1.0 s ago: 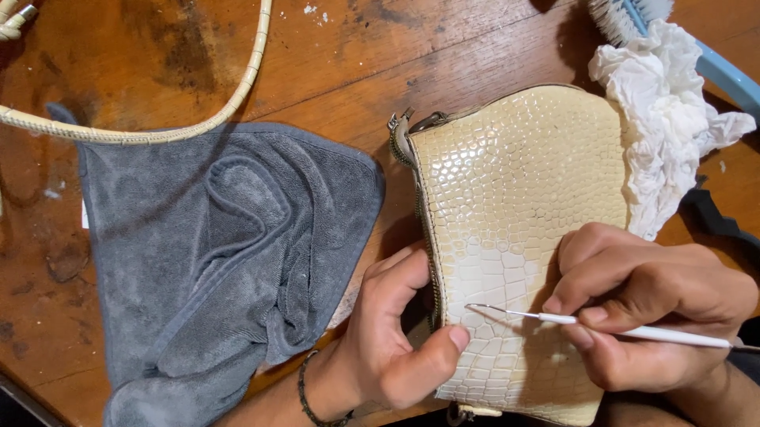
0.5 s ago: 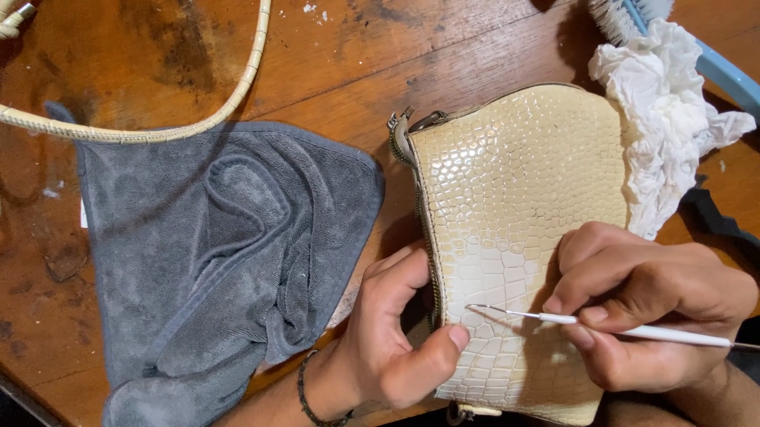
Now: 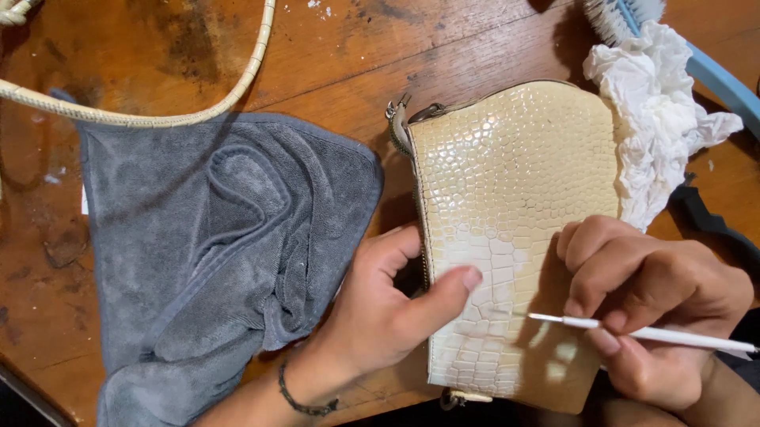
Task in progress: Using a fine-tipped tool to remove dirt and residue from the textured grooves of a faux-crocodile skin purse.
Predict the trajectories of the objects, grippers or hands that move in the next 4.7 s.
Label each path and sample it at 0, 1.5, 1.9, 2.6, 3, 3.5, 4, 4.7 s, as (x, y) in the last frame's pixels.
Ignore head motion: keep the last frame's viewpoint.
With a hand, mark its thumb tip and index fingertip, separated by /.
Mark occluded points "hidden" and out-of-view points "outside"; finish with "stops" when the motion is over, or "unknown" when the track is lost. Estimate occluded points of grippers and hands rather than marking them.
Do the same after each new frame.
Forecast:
white-handled metal pick tool: (635, 332) (612, 326) (633, 320) (615, 315) stops
cream faux-crocodile purse: (515, 237) (509, 264) stops
left hand: (472, 272)/(469, 266) (428, 301)/(413, 318) (490, 342)/(454, 321) (433, 322)/(437, 320) (433, 322)/(451, 316) (433, 325)/(438, 320) (431, 323)/(436, 321) (433, 323)/(427, 322)
right hand: (598, 334)/(626, 331) (563, 326)/(587, 325) (590, 321)/(614, 316) (566, 313)/(586, 306) (562, 311)/(588, 307) (566, 316)/(589, 306) (566, 319)/(587, 306) (568, 323)/(588, 308)

